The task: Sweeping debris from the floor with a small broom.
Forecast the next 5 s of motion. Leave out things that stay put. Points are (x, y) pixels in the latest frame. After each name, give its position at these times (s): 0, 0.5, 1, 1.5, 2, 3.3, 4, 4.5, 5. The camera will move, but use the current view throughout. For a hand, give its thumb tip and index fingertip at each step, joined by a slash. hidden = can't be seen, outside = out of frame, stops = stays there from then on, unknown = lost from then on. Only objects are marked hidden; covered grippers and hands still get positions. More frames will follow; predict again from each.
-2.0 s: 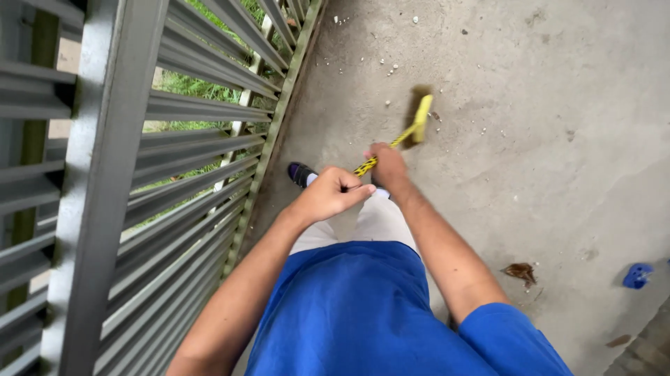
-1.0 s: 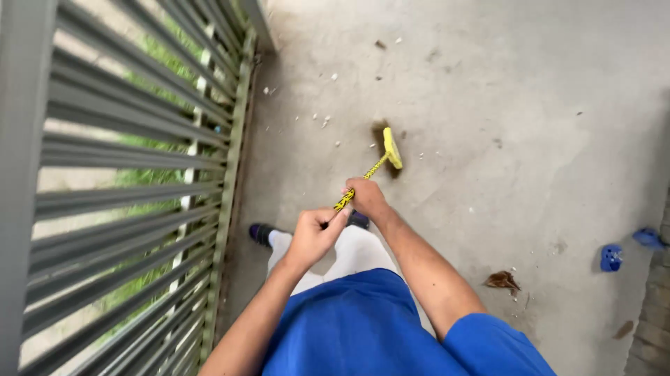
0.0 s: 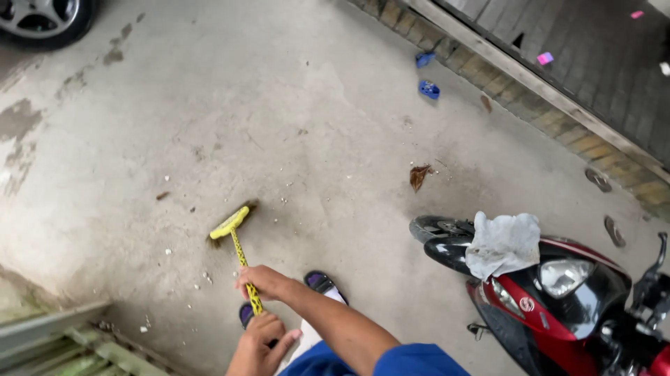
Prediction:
yellow broom with black-patterned handle: (236, 240) (362, 294) (383, 268) (435, 291) (404, 268) (313, 199) (346, 222) (321, 204) (306, 166)
right hand: (241, 282)/(242, 291) (347, 322)/(345, 323) (337, 279)/(336, 280) (402, 321)/(400, 318) (354, 275)/(357, 276) (291, 238)/(289, 234) (322, 268)/(320, 269) (292, 236)/(293, 236) (295, 219)/(300, 202)

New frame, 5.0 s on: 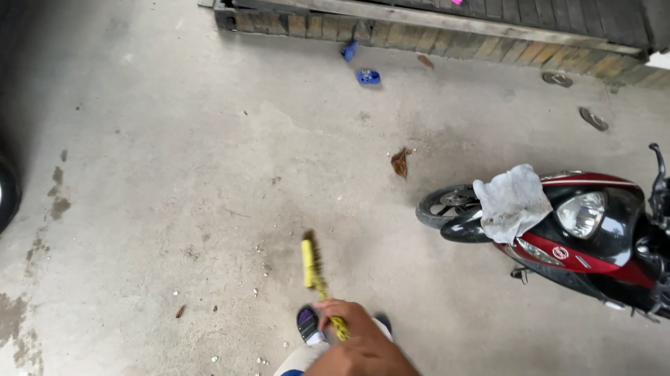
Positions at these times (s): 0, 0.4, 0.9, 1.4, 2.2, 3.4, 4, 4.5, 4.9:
yellow broom with black-patterned handle: (315, 277) (394, 237) (299, 221) (391, 192) (355, 191) (386, 174) (323, 189) (407, 174) (341, 187)
left hand: (393, 367)/(385, 371) (399, 300)/(383, 302) (371, 277)/(351, 281) (428, 259)/(426, 254) (449, 269)/(436, 266) (406, 220)/(398, 223) (400, 223)/(379, 232) (404, 200)/(392, 211) (364, 198)/(351, 209)
right hand: (330, 327)/(327, 311) (377, 266)/(374, 271) (303, 265)/(306, 273) (394, 238)/(394, 240) (385, 246)/(384, 248) (380, 222)/(381, 221) (342, 221)/(340, 219) (376, 211)/(380, 212) (323, 218)/(326, 223)

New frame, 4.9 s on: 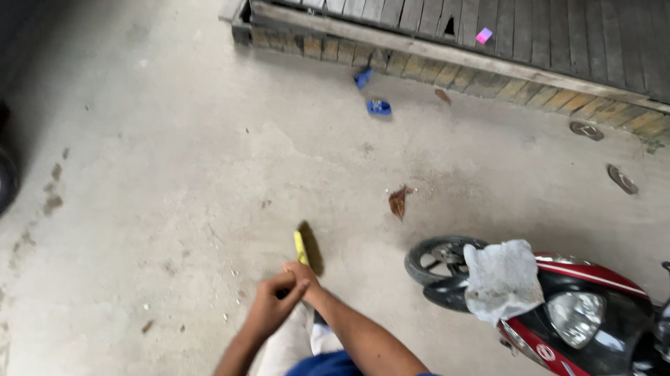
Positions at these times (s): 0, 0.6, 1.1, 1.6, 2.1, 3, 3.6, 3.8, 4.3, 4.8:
yellow broom with black-patterned handle: (303, 253) (362, 247) (256, 222) (322, 191) (289, 199) (440, 158) (416, 144) (456, 151) (398, 154) (421, 131)
left hand: (307, 287)/(292, 298) (383, 339)/(360, 340) (293, 285)/(275, 290) (331, 259)/(318, 264) (330, 241)/(315, 245) (466, 194)/(450, 200) (507, 203)/(487, 202) (498, 189)/(480, 186) (443, 184)/(423, 187) (508, 165)/(491, 170)
right hand: (287, 274)/(289, 280) (348, 291)/(351, 298) (256, 265)/(260, 270) (309, 241)/(310, 242) (292, 241)/(294, 244) (425, 206)/(426, 206) (427, 205)/(427, 209) (450, 193)/(449, 197) (389, 198)/(389, 201) (428, 188)/(428, 188)

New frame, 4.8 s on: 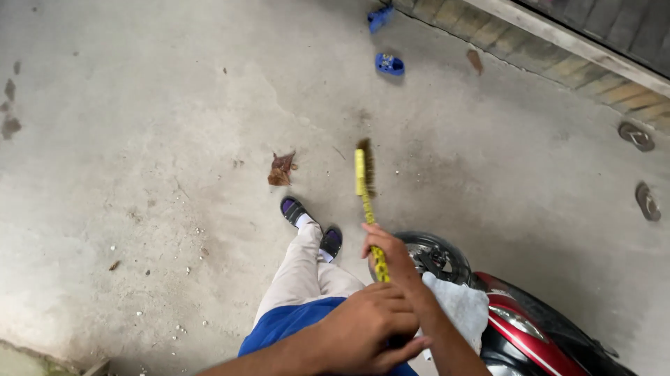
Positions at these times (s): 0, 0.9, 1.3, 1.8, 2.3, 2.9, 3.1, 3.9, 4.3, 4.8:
yellow broom with black-patterned handle: (365, 198) (299, 149) (440, 173) (440, 172) (414, 155) (430, 154) (382, 150) (464, 167) (350, 144) (426, 178)
left hand: (423, 346)/(402, 337) (350, 258)/(324, 252) (470, 286)/(445, 275) (444, 236)/(427, 236) (494, 307)/(464, 299) (436, 197)/(421, 204) (430, 207)/(410, 213) (449, 194)/(439, 198) (403, 208)/(392, 213) (486, 259)/(463, 267)
right hand: (369, 253)/(367, 254) (299, 214)/(299, 213) (417, 229)/(416, 232) (391, 214)/(390, 208) (397, 233)/(400, 228) (390, 191)/(390, 191) (359, 194)/(358, 196) (419, 186)/(413, 177) (346, 186)/(335, 184) (416, 225)/(410, 224)

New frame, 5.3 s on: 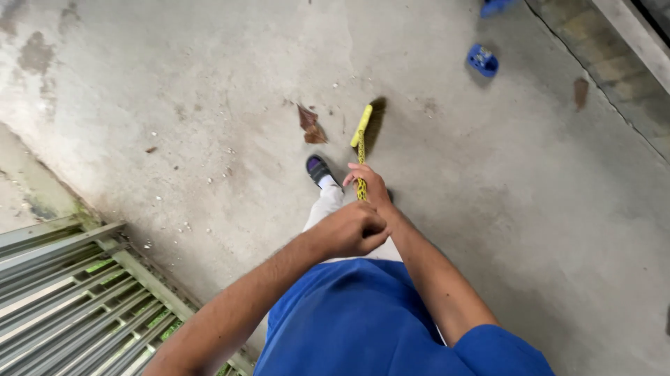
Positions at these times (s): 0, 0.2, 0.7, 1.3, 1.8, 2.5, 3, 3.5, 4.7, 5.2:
yellow broom with black-patterned handle: (361, 141) (333, 121) (436, 128) (280, 50) (492, 86) (485, 27) (523, 43) (471, 10) outside (580, 16)
left hand: (388, 239)/(371, 240) (374, 234)/(348, 230) (409, 158)/(397, 161) (306, 174)/(280, 161) (511, 138)/(487, 139) (584, 109)/(542, 100) (555, 89)/(538, 84) (555, 108)/(535, 104) (567, 82)/(533, 82) (583, 41)/(539, 42)
right hand: (357, 184)/(352, 181) (340, 161)/(331, 165) (415, 152)/(415, 156) (294, 124)/(294, 120) (462, 134)/(457, 134) (448, 116)/(451, 112) (469, 104)/(464, 99) (439, 98)/(434, 98) (422, 93)/(426, 89) (484, 90)/(485, 85)

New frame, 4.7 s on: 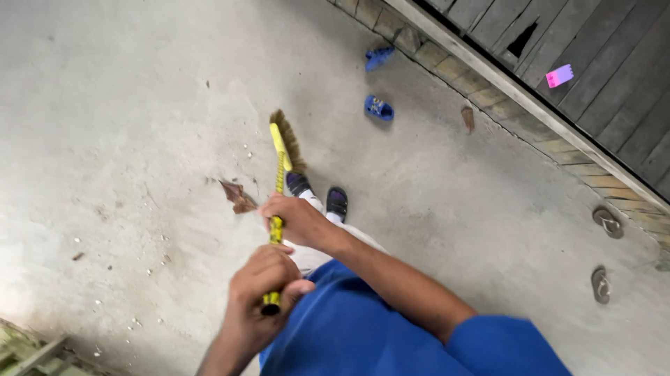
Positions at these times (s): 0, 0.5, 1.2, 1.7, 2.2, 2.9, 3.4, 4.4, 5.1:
yellow broom with black-patterned handle: (282, 167) (383, 140) (246, 81) (244, 94) (318, 91) (410, 124) (430, 153) (434, 189) (454, 190)
left hand: (318, 282)/(296, 282) (353, 208)/(326, 207) (270, 169)/(242, 163) (233, 139)/(209, 148) (331, 147)/(305, 151) (431, 169)/(416, 175) (511, 237)/(480, 236) (529, 317)/(504, 316) (530, 285)/(512, 285)
right hand: (273, 226)/(273, 225) (343, 189)/(343, 186) (241, 146)/(241, 142) (225, 147)/(223, 139) (300, 142)/(297, 139) (381, 153)/(377, 155) (431, 189)/(419, 191) (420, 243)/(420, 241) (433, 211)/(430, 220)

